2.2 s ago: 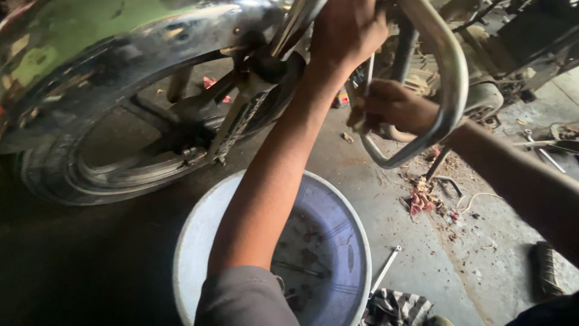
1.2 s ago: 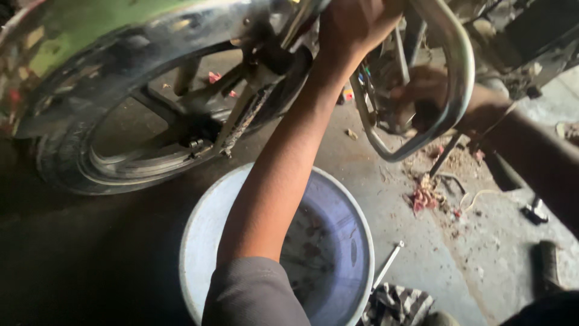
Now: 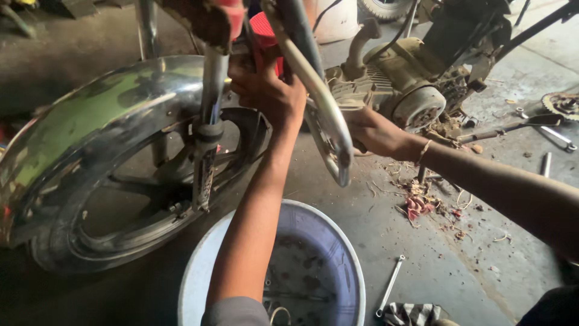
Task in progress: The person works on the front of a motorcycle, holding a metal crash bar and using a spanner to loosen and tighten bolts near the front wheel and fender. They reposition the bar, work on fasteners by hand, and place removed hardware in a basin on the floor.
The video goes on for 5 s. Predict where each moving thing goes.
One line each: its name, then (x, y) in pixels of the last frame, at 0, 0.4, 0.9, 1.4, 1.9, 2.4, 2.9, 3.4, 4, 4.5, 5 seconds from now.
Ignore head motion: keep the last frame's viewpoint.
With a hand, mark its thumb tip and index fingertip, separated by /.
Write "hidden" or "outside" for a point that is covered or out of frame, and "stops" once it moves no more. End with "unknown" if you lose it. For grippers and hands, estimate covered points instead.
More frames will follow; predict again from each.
silver spanner: (332, 122) (341, 129) (354, 149) (350, 157) (351, 162) (354, 171) (360, 180) (358, 184) (359, 191) (360, 195) (361, 197)
left hand: (295, 54)/(277, 46) (293, 52)/(277, 41) (291, 50)/(275, 40) (283, 46)/(267, 36) (285, 47)/(269, 37) (283, 50)/(268, 40) (283, 51)/(268, 41) (282, 53)/(267, 44) stops
right hand: (345, 128)/(333, 129) (341, 138)/(344, 150) (374, 180)/(372, 190) (372, 186)/(368, 194) (369, 189)/(365, 197) (370, 195)/(376, 207) (375, 202)/(375, 210) (376, 205)/(374, 213) (379, 210)/(374, 217) stops

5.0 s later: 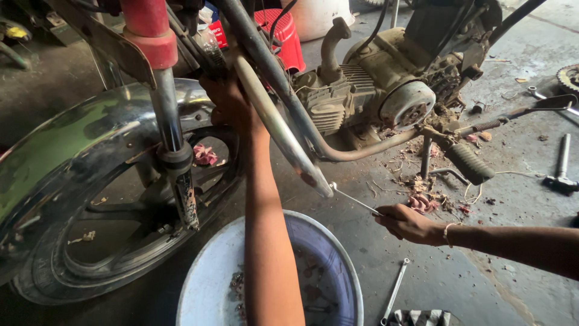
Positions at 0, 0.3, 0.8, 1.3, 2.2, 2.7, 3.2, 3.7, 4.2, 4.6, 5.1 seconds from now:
silver spanner: (356, 201) (356, 201) (358, 200) (357, 202) (369, 215) (366, 231) (342, 191) hidden hidden hidden hidden
round metal part with bracket: hidden hidden hidden hidden (288, 239) outside stops
left hand: (245, 66)/(230, 59) (249, 68)/(234, 63) (265, 81)/(245, 67) (253, 78)/(242, 73) (274, 216)/(285, 212) (262, 238)/(272, 236) (309, 180)/(311, 174) (291, 109)/(303, 108) (273, 36)/(272, 35) (255, 29)/(257, 25) (268, 30)/(268, 20)
right hand: (378, 219)/(375, 223) (377, 218)/(375, 224) (376, 219)/(378, 227) (376, 220)/(378, 229) (391, 230)/(401, 238) (385, 246)/(400, 255) (359, 216)/(369, 225) (372, 232)/(373, 231) (435, 239)/(419, 226) (448, 236)/(428, 223) (453, 231)/(432, 224)

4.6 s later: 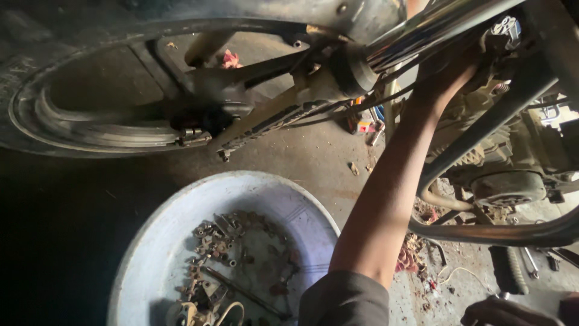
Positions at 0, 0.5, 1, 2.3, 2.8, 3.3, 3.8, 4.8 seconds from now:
chrome crash bar: (565, 222) (565, 222) (565, 222) outside outside outside outside (458, 116)
left hand: (509, 1)/outside (504, 14)/(502, 3) (463, 48)/(456, 38) (446, 62)/(450, 52) (441, 61)/(442, 59) (437, 51)/(440, 37) (448, 40)/(451, 25) (416, 77)/(437, 81)
right hand: outside/(457, 303) outside/(469, 310) outside/(476, 323) outside outside outside (519, 306)/(523, 284) (568, 143)/outside

